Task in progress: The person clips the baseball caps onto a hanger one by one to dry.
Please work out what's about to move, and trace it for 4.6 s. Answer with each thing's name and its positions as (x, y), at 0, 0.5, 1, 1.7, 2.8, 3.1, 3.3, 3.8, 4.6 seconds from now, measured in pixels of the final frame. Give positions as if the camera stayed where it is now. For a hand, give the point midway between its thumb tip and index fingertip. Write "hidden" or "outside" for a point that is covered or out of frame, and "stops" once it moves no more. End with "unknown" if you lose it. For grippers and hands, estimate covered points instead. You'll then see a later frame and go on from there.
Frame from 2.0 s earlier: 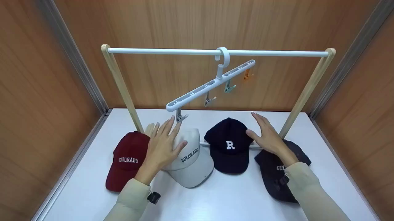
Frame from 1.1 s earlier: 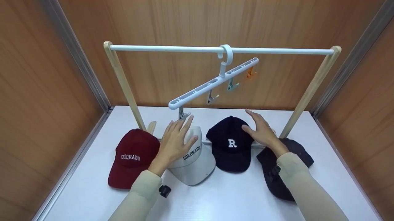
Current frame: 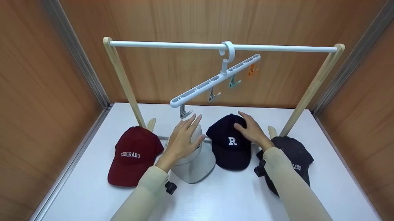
navy baseball cap with white R: (231, 142) (234, 140) (233, 144) (234, 145) (236, 150) (239, 150) (239, 151) (237, 152) (234, 150)
left hand: (200, 126) (205, 125) (205, 127) (212, 128) (225, 126) (227, 126) (228, 128) (228, 131) (227, 131)
right hand: (235, 118) (238, 116) (237, 121) (234, 121) (234, 124) (237, 124) (238, 126) (240, 129) (242, 130)

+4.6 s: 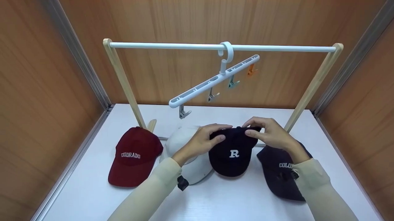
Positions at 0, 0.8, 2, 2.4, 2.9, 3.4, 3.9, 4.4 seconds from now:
navy baseball cap with white R: (232, 151) (234, 146) (242, 134) (246, 131) (249, 130) (252, 130) (264, 130) (268, 130)
left hand: (226, 132) (229, 128) (236, 117) (239, 115) (241, 114) (244, 113) (244, 101) (247, 89)
right hand: (241, 131) (244, 128) (254, 116) (258, 112) (261, 111) (265, 111) (272, 108) (276, 109)

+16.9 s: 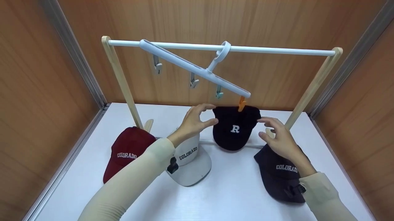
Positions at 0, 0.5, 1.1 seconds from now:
left hand: (214, 114) (203, 117) (188, 119)
right hand: (256, 126) (252, 129) (247, 132)

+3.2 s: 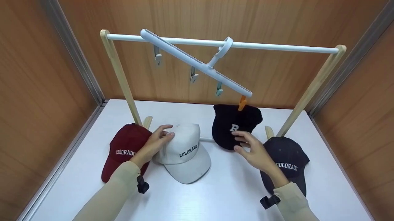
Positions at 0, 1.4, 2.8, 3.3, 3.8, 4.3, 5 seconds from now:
white Colorado baseball cap: (185, 153) (188, 151) (194, 151) (197, 154) (199, 155) (200, 153) (204, 149)
left hand: (170, 130) (177, 129) (192, 133) (196, 136) (197, 137) (197, 136) (197, 131)
right hand: (230, 140) (227, 143) (216, 136) (211, 134) (210, 137) (209, 138) (211, 134)

